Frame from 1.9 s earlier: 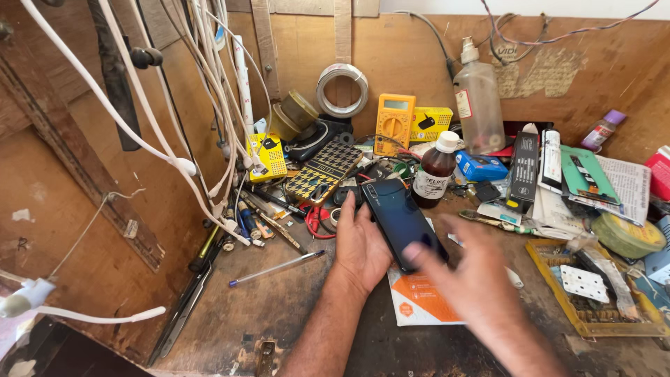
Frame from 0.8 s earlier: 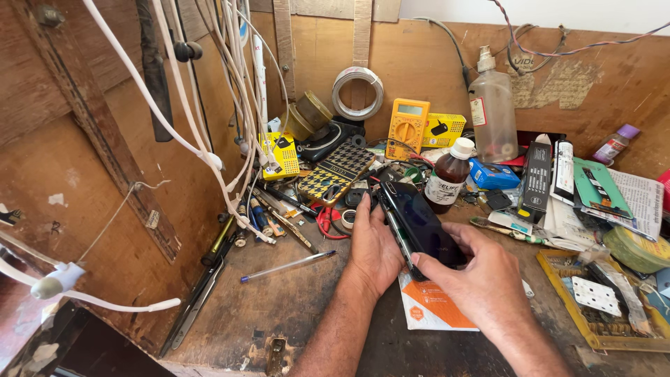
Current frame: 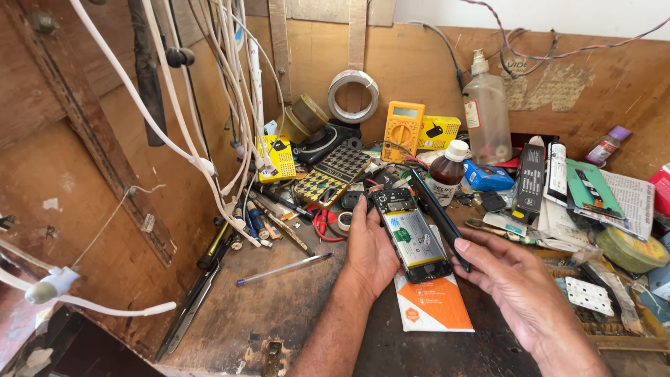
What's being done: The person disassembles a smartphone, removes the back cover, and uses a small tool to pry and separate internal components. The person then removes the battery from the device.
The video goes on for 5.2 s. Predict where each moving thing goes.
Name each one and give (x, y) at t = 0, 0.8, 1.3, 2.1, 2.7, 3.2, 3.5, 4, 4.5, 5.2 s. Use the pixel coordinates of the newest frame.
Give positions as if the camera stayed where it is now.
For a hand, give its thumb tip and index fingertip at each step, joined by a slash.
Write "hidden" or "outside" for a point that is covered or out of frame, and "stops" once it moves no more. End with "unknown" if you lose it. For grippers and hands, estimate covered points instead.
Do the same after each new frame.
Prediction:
smartphone body with exposed battery: (411, 236) (416, 238) (431, 270) (419, 258) (412, 261) (407, 264) stops
dark phone back cover: (440, 218) (478, 216) (515, 221) (577, 176) (587, 168) (586, 180) (581, 190) (576, 191) (573, 205) (564, 212)
orange and white flat packet: (432, 296) (432, 296) (432, 296) (408, 226) stops
left hand: (361, 195)/(403, 192) (414, 227)/(411, 206) (427, 258)/(398, 223) (420, 294)/(407, 222) (420, 292)/(397, 229) (419, 291)/(398, 231) (412, 288)/(400, 223) (419, 282)/(395, 225) (344, 252)/(334, 242) (234, 251)/(235, 253)
right hand: (467, 247)/(457, 237) (514, 254)/(488, 246) (546, 264)/(519, 253) (578, 235)/(584, 220) (595, 192)/(593, 188) (630, 208)/(585, 199) (610, 207)/(576, 205) (600, 209)/(575, 213) (593, 225)/(557, 240) (581, 233)/(555, 260)

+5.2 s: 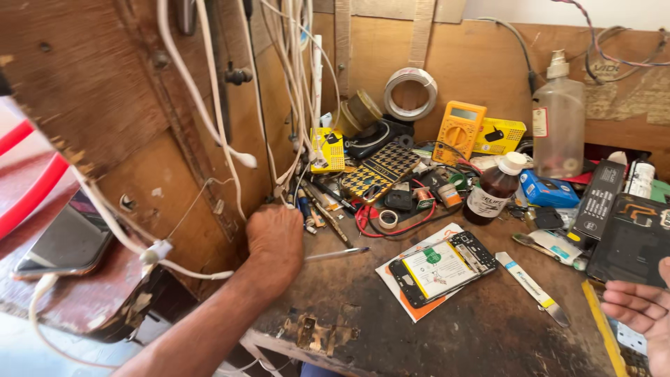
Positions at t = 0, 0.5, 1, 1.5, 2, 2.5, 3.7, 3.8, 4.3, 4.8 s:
smartphone body with exposed battery: (442, 269) (442, 269) (442, 269) (442, 269) (444, 268) (440, 270) (448, 256) stops
small yellow-green screwdriver: hidden hidden hidden (587, 266) (530, 272) (559, 263) (554, 247) (567, 249) (523, 227) (519, 231)
left hand: (285, 231)/(285, 233) (308, 238)/(317, 220) (483, 279)/(459, 221) (451, 294)/(429, 235) (457, 308)/(416, 230) (433, 315)/(394, 240) (445, 286)/(418, 222) (445, 283)/(418, 219) (446, 283)/(417, 217) (445, 277)/(423, 217)
right hand: (661, 267)/(622, 290) (502, 259)/(500, 240) (500, 261)/(499, 249) (571, 263)/(553, 261) (509, 279)/(537, 281) (536, 267)/(561, 270) (555, 255)/(566, 246) (566, 255)/(567, 245) (518, 225)/(533, 210) (510, 231)/(554, 200)

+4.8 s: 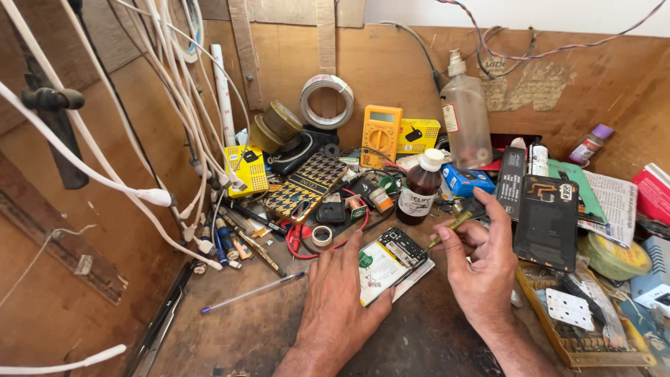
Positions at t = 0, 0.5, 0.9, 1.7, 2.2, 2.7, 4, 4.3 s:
small yellow-green screwdriver: (451, 227) (442, 236) (437, 238) (426, 242) (427, 240) (429, 241) (430, 234) (426, 242)
left hand: (388, 294)/(354, 231) (387, 297)/(352, 229) (387, 297)/(352, 229) (387, 297)/(351, 232) (387, 298)/(351, 233) (386, 298)/(349, 232) (399, 296)/(362, 229) (395, 289)/(367, 227)
right hand: (443, 230)/(477, 191) (432, 243)/(462, 201) (430, 244)/(458, 203) (422, 248)/(442, 203) (415, 250)/(436, 205) (420, 247)/(440, 205) (423, 231)/(435, 195) (424, 240)/(433, 200)

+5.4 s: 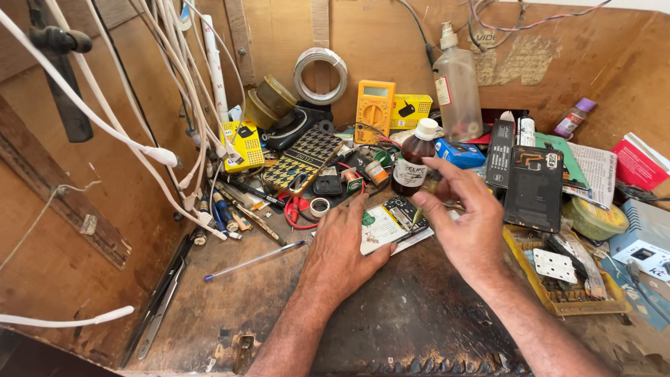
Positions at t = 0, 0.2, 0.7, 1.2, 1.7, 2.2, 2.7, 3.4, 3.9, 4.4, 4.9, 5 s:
small yellow-green screwdriver: (421, 208) (426, 201) (437, 200) (435, 193) (423, 192) (409, 190) stops
right hand: (420, 199)/(429, 162) (429, 194)/(436, 153) (442, 199)/(457, 155) (437, 191)/(453, 153) (424, 193)/(437, 155) (398, 194)/(409, 154) (402, 188)/(412, 152) (405, 180)/(412, 149) (413, 181)/(415, 145) (411, 181)/(417, 149) (415, 186)/(421, 146) (411, 189)/(420, 148)

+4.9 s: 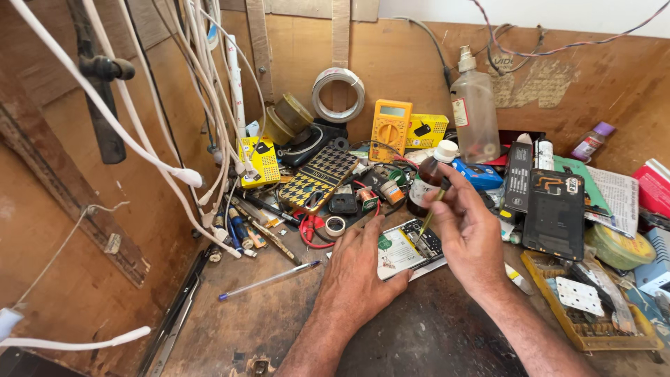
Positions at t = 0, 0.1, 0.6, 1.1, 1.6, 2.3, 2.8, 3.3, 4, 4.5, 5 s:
small yellow-green screwdriver: (431, 213) (430, 213) (449, 212) (497, 224) (513, 225) (509, 222) (498, 230) hidden hidden (492, 216) (461, 214)
left hand: (405, 277)/(375, 215) (404, 276)/(375, 214) (406, 275)/(375, 215) (416, 273)/(396, 223) (474, 262)/(464, 245) (464, 251)/(460, 246) (513, 205)/(501, 206) (589, 206)/(601, 201) (576, 183)/(593, 177) (414, 257)/(405, 215) (409, 264)/(390, 212)
right hand: (432, 209)/(439, 169) (428, 212)/(439, 171) (451, 209)/(472, 166) (503, 220)/(534, 185) (514, 221)/(548, 190) (510, 219)/(542, 187) (499, 229)/(534, 200) (487, 231)/(500, 218) (490, 219)/(517, 202) (491, 214)/(522, 182) (460, 214)/(481, 175)

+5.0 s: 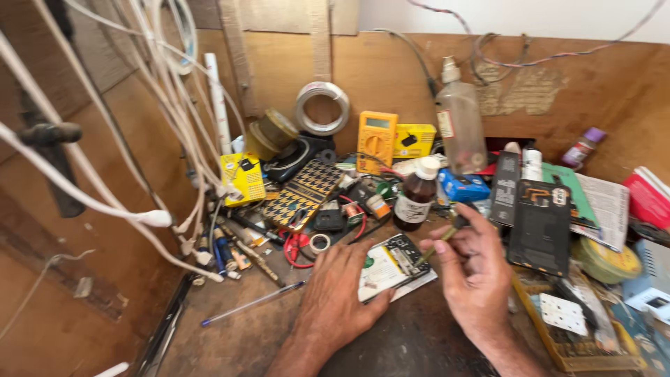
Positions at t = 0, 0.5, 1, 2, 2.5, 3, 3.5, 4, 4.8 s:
small yellow-green screwdriver: (439, 243) (438, 248) (426, 252) (438, 244) (431, 262) (417, 260) (409, 257) (415, 258) (559, 223)
right hand: (439, 242)/(458, 204) (439, 248)/(460, 212) (419, 255)/(436, 217) (441, 243)/(455, 202) (414, 271)/(431, 270) (415, 274)/(416, 264) (417, 272)/(425, 267) (414, 274)/(420, 265) (546, 233)/(554, 232)

